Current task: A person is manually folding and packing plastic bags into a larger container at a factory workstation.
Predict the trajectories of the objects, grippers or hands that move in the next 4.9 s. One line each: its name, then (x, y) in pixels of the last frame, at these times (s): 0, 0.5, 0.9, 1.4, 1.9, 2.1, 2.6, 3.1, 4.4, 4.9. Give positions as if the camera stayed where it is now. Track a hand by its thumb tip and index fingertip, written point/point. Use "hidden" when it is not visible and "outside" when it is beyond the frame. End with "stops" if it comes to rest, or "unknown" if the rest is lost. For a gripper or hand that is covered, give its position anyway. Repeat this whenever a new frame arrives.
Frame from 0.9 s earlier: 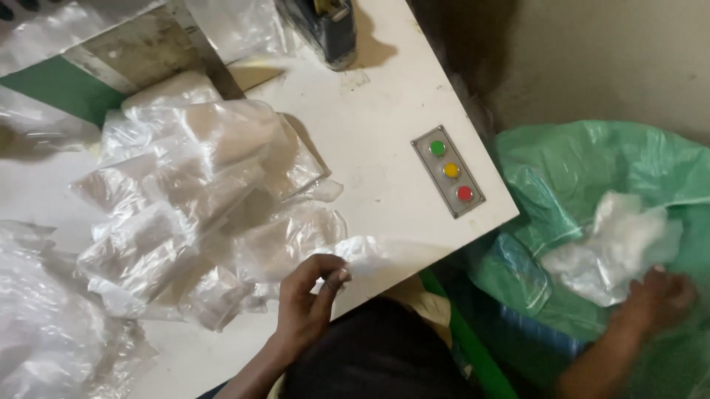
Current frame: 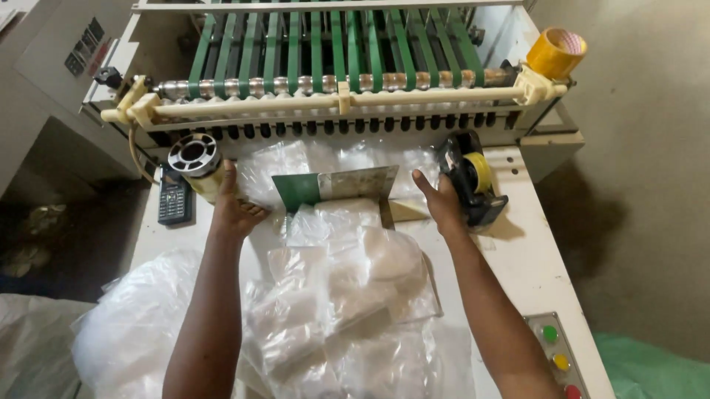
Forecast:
stack of clear plastic bags: (277, 166) (286, 159) (192, 208) outside (465, 393) (491, 398) outside outside outside outside
stack of clear plastic bags: (394, 163) (402, 175) (451, 244) (473, 275) stops
left hand: (225, 155)/(249, 192) (288, 183)/(274, 173) (196, 220)/(169, 227) outside/(235, 377) (457, 340)/(447, 342) (481, 398)/(425, 363) outside outside (281, 385)/(273, 366) (160, 397)/(164, 396)
right hand: (412, 172)/(433, 177) (403, 180)/(409, 173) (482, 303)/(453, 268) outside/(445, 391) (531, 391)/(507, 396) (526, 384)/(509, 390) outside outside outside outside

